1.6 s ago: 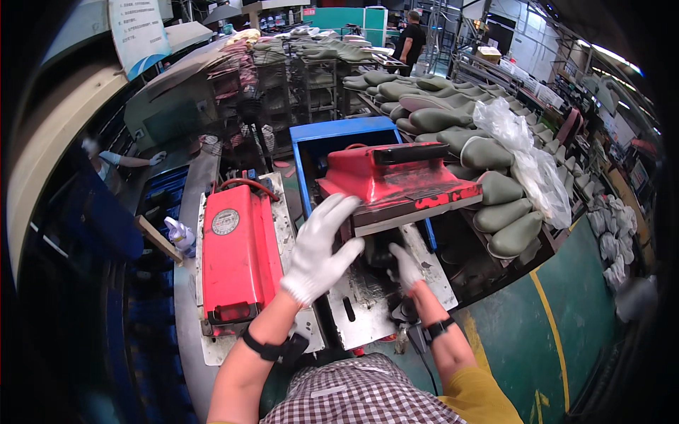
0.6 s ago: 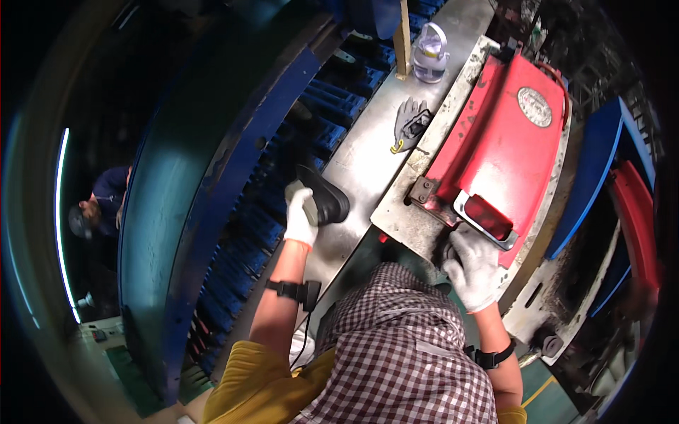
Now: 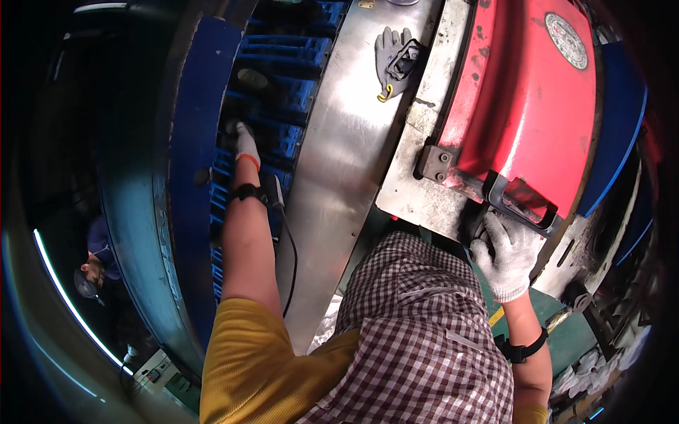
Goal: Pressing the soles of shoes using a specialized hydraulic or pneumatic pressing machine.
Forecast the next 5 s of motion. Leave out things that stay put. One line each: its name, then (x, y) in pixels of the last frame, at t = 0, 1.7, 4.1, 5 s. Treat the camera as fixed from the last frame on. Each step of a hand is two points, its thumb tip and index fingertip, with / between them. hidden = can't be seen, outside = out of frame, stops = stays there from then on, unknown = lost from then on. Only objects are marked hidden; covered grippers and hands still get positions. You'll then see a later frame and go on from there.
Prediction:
red press lid with black handle: hidden hidden (635, 209) (623, 196)
brass-handled locking lever: (560, 319) (560, 319) (547, 325) (573, 317)
left hand: (236, 125)/(239, 133) (251, 230)/(261, 220) (617, 298)/(637, 305) (581, 274)/(597, 280)
right hand: (480, 243)/(489, 216) (478, 234)/(489, 210) (544, 305)/(536, 292) (567, 312)/(573, 311)

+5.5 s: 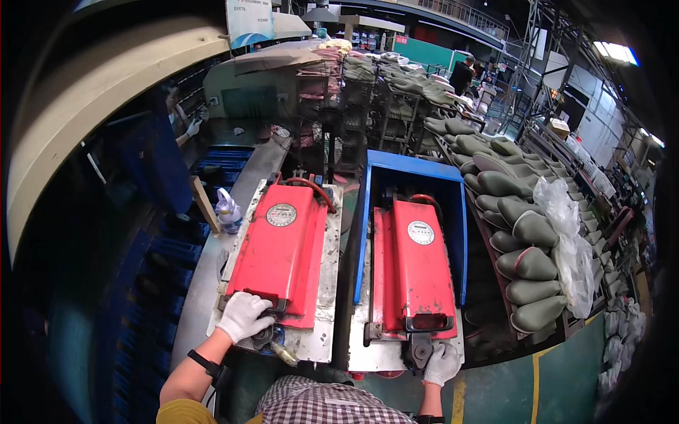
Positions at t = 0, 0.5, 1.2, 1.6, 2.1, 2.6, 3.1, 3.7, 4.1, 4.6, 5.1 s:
left hand: (273, 315)/(268, 305) (286, 319)/(277, 312) stops
right hand: (442, 346)/(443, 345) (445, 340)/(448, 339) (449, 338)/(451, 340) stops

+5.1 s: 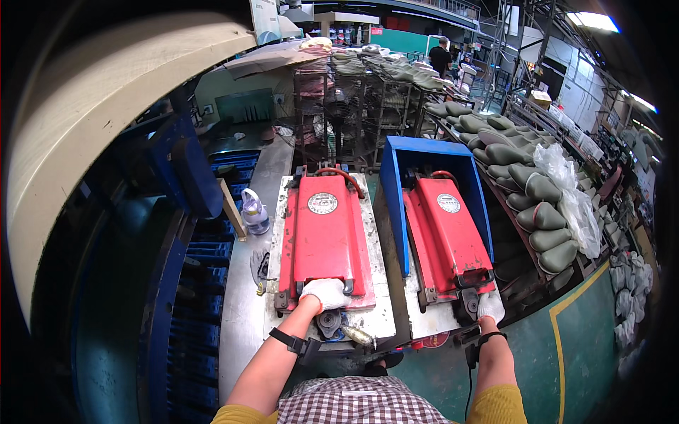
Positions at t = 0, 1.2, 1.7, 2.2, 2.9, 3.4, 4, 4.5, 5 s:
brass-handled locking lever: (356, 335) (356, 335) (356, 335) (356, 335) (356, 335) (356, 335) (356, 335) (356, 335) (342, 339)

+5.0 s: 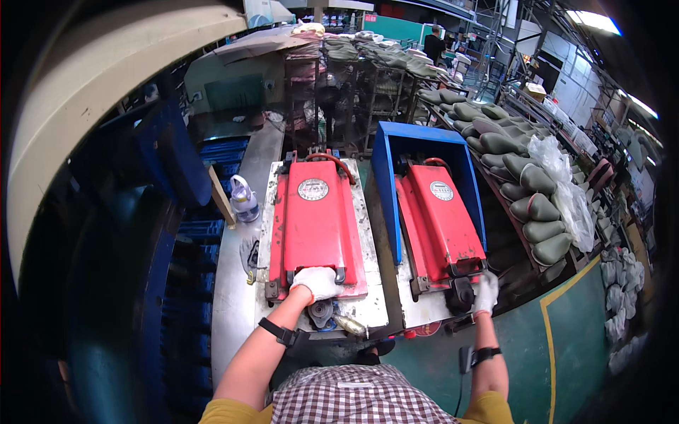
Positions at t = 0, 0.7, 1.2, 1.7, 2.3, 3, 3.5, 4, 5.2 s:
red press lid with black handle: (314, 225) (314, 225) (316, 208) (302, 171) stops
black shoe on a last: hidden hidden (310, 260) (302, 252) (199, 319) hidden hidden hidden hidden
brass-handled locking lever: (335, 327) (316, 333) (303, 335) stops
left hand: (341, 292)/(326, 285) (345, 286)/(333, 280) (328, 204)/(326, 170) (257, 277)/(269, 268) (187, 304)/(192, 306) (217, 332)/(200, 329) (234, 356)/(212, 350) (223, 356)/(204, 355) (241, 332)/(250, 321)
right hand: (475, 275)/(474, 271) (300, 341)/(306, 357) (308, 266)/(319, 245) (311, 250)/(310, 243) (313, 310)/(311, 295) (320, 308)/(314, 296) (318, 308)/(315, 294) (314, 307)/(314, 294) (251, 323)/(257, 288)

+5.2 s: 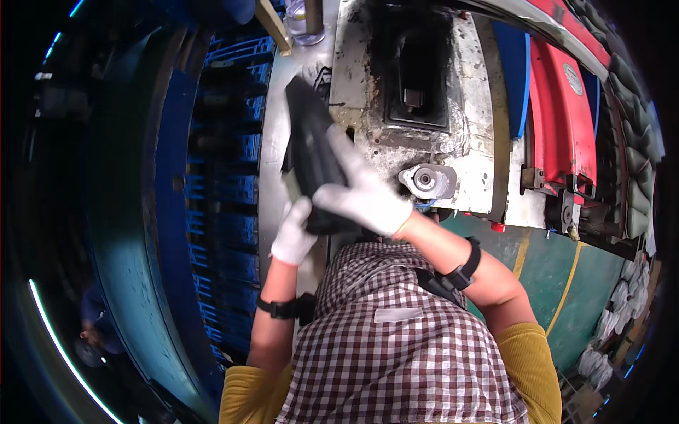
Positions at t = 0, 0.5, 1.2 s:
red press lid with black handle: (557, 21) (557, 21) (473, 48)
black shoe on a last: (316, 157) (416, 61) (417, 106)
left hand: (302, 203)/(314, 184) outside (502, 11)/outside
right hand: (321, 197)/(331, 138) (397, 73)/(414, 45) (453, 135)/(452, 128)

